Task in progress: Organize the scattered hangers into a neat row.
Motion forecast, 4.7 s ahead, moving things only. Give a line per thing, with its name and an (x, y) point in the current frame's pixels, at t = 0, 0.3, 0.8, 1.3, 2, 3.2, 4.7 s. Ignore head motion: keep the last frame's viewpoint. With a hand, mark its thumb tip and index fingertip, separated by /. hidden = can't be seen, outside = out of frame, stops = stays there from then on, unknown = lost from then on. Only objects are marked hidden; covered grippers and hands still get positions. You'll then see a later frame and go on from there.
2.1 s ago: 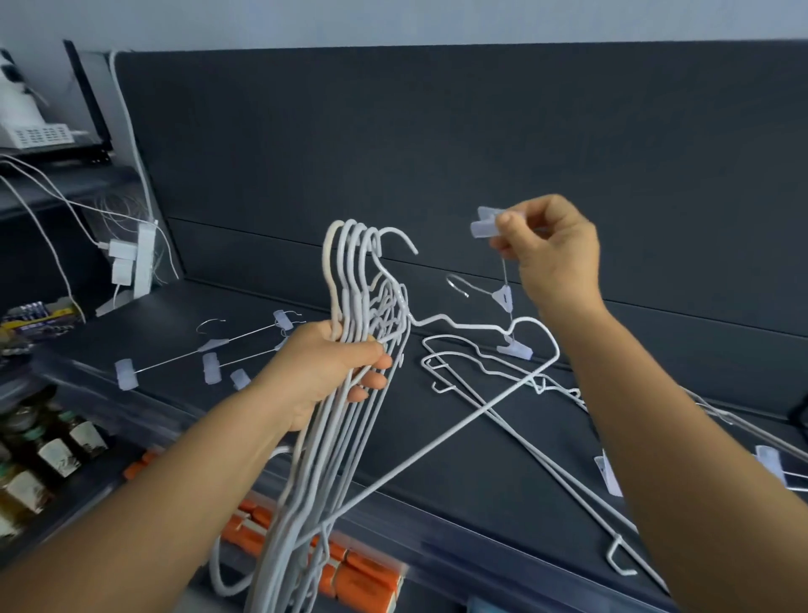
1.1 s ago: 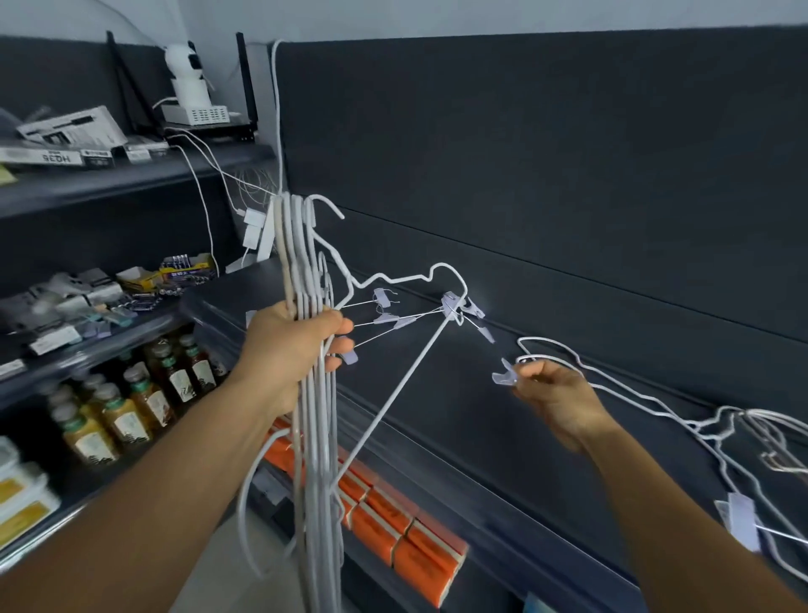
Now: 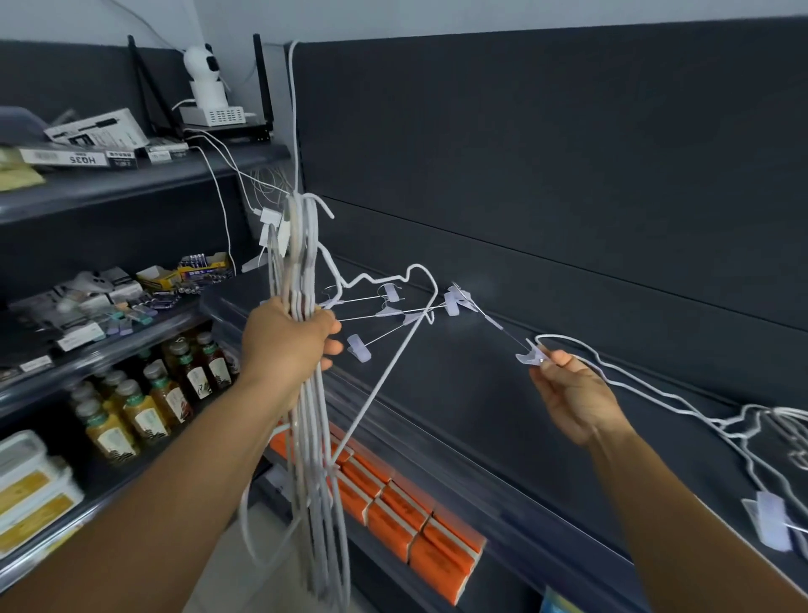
bundle of white hangers: (307, 392) (309, 373) (386, 379) (469, 380) (486, 381) (641, 446) (652, 469)
metal clip hanger: (494, 324) (483, 326) (509, 365) stops
single white hanger: (360, 348) (355, 330) (439, 325) (529, 334) (551, 385) hidden hidden
left hand: (328, 308)/(324, 306) (324, 292)/(319, 290) (407, 280)/(410, 284) (511, 297)/(515, 299) (538, 300)/(550, 296) (687, 352)/(692, 354) (700, 375)/(706, 374)
right hand: (539, 363)/(549, 355) (519, 380)/(523, 373) (499, 326)/(491, 332) (546, 252)/(525, 267) (556, 274)/(529, 294) (798, 490)/(779, 499) (763, 517)/(758, 465)

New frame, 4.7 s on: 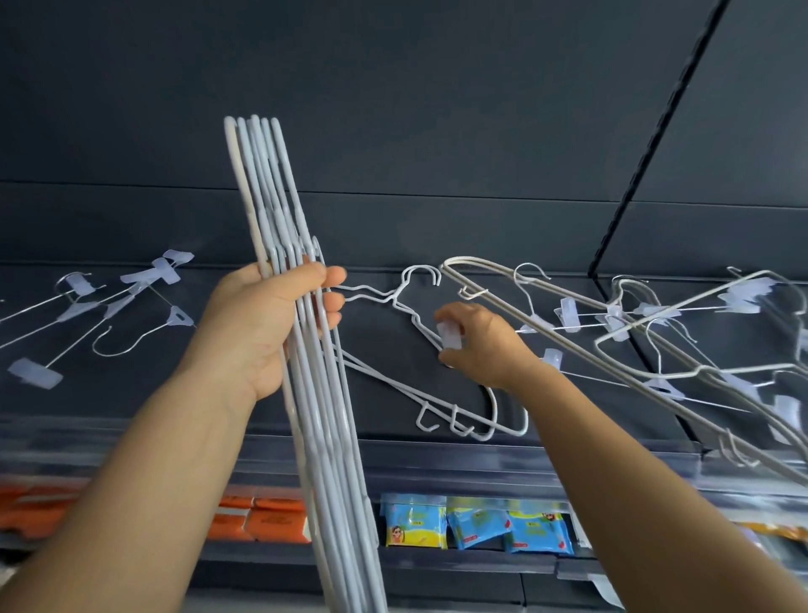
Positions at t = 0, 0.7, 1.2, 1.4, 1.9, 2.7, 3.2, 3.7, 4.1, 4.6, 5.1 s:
bundle of white hangers: (313, 367) (293, 358) (178, 353) (126, 345) (74, 325) (287, 334) (513, 324) (669, 329) (751, 331) outside outside
pair of white hangers: (401, 348) (389, 343) (385, 304) (373, 267) (294, 288) (299, 300) (547, 310) hidden hidden hidden hidden
single beige hanger: (701, 335) (701, 335) (701, 335) (701, 335) (701, 335) (701, 335) (701, 335) (701, 335) (701, 335) outside outside
metal clip hanger: (530, 326) (561, 317) (561, 317) (561, 317) (561, 317) (561, 317) hidden hidden hidden hidden hidden
left hand: (325, 266)/(330, 263) (303, 260)/(309, 257) (198, 236)/(212, 234) (151, 218)/(172, 223) (119, 202)/(147, 204) (325, 235)/(333, 216) (537, 230)/(539, 223) (685, 231)/(679, 222) (789, 213)/(763, 207) outside outside
right hand: (443, 352)/(436, 315) (428, 331)/(427, 319) (420, 274)/(425, 282) (430, 225)/(437, 243) (372, 142)/(403, 196) (333, 158)/(327, 200) (523, 192)/(480, 204) (678, 246)/(638, 249) outside/(771, 343) outside/(805, 357) outside

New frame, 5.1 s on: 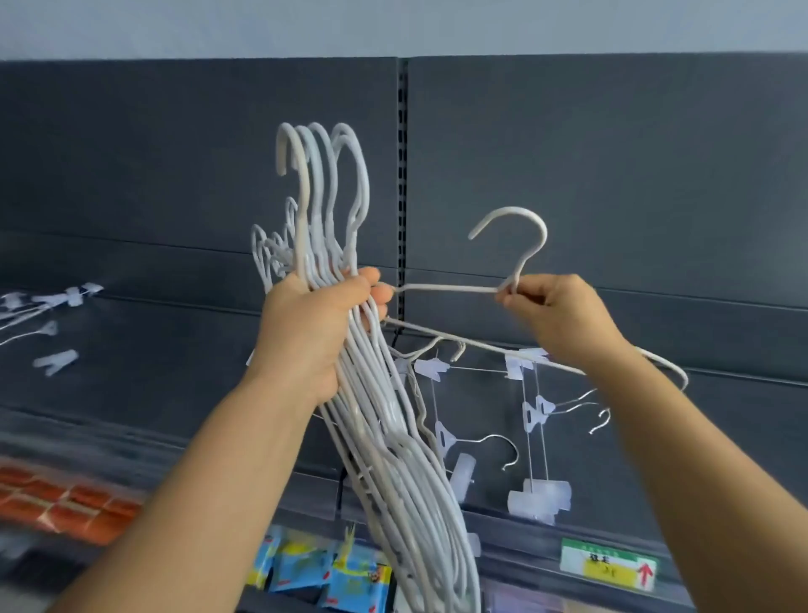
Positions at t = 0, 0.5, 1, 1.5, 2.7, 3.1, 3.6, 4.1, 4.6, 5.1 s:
bundle of white hangers: (366, 379) (346, 380) (192, 381) (449, 333) outside outside outside outside outside outside
single beige hanger: (518, 310) (446, 285) (422, 302) (597, 282) outside outside outside outside outside outside
left hand: (369, 282)/(372, 272) (380, 276)/(376, 263) (323, 273)/(319, 267) (561, 207)/(547, 197) outside outside outside outside outside outside
right hand: (503, 292)/(493, 300) (414, 253)/(397, 258) (390, 246)/(364, 241) (586, 199)/(556, 184) outside outside outside outside outside outside

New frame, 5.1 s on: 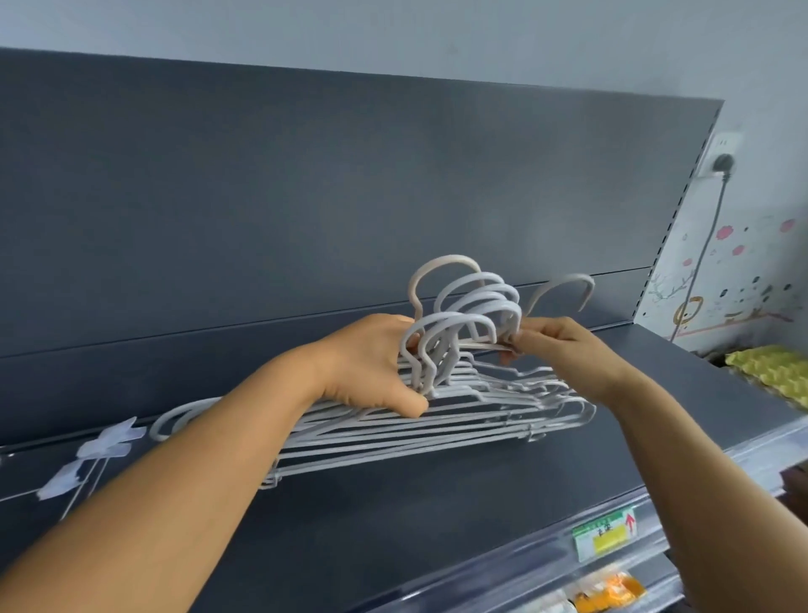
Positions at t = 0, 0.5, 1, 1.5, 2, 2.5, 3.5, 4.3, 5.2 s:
bundle of white hangers: (410, 404) (434, 404) (426, 409) (430, 416) (421, 448) (414, 454) (402, 459) stops
single beige hanger: (505, 354) (454, 338) hidden hidden hidden hidden hidden hidden hidden
left hand: (423, 403)/(438, 377) (459, 406)/(487, 367) (441, 387)/(461, 363) (394, 427)/(386, 354) (365, 420)/(355, 422) (358, 425)/(342, 411) outside outside outside
right hand: (501, 333)/(489, 358) (482, 318)/(469, 334) (466, 413)/(443, 324) (462, 362)/(460, 357) (439, 415)/(449, 409) (413, 417)/(418, 380) outside outside outside

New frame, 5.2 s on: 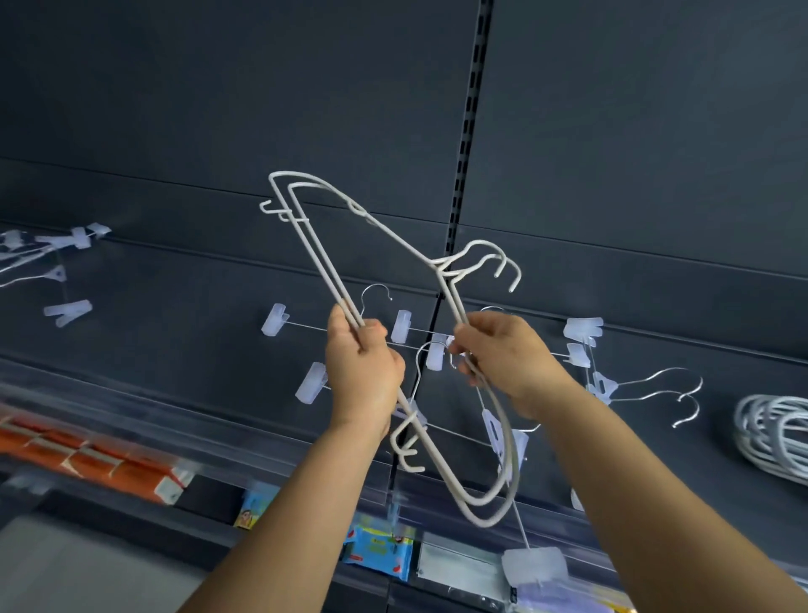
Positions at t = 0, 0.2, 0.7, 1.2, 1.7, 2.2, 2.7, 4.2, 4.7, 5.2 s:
bundle of white hangers: (776, 436) (776, 436) (776, 436) (776, 436) (776, 436) (776, 436) outside outside outside outside
pair of beige hangers: (410, 335) (442, 312) (771, 298) outside outside outside outside outside hidden hidden
left hand: (362, 325)/(368, 307) (410, 317)/(403, 287) (730, 351)/(687, 305) outside outside outside outside outside outside outside
right hand: (458, 326)/(452, 346) (508, 321)/(490, 327) outside outside outside outside outside outside outside outside

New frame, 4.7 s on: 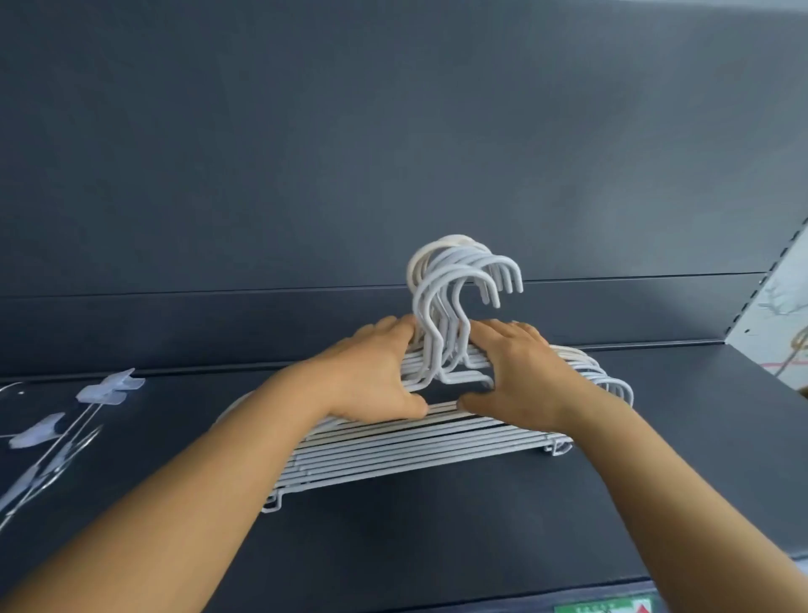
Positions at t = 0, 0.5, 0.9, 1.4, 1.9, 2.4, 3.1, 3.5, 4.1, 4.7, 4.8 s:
bundle of white hangers: (436, 404) (436, 405) (438, 398) (421, 404) (428, 402) (441, 403) (460, 381) (510, 365) (536, 335) stops
left hand: (432, 401)/(428, 324) (429, 397)/(401, 311) (423, 358)/(411, 319) (430, 378)/(416, 324) (362, 435)/(333, 340) (280, 458)/(274, 388) (288, 408)/(300, 365) (329, 381)/(357, 341) (387, 342)/(397, 313) (377, 354)/(378, 304) (384, 353)/(380, 300)
right hand: (456, 399)/(445, 323) (484, 408)/(477, 322) (488, 393)/(488, 312) (576, 366)/(565, 347) (532, 379)/(521, 348) (580, 420)/(568, 374) (582, 395)/(582, 354) (633, 378)/(629, 346) (650, 350)/(643, 325) (648, 347)/(638, 310) (648, 349)/(641, 309)

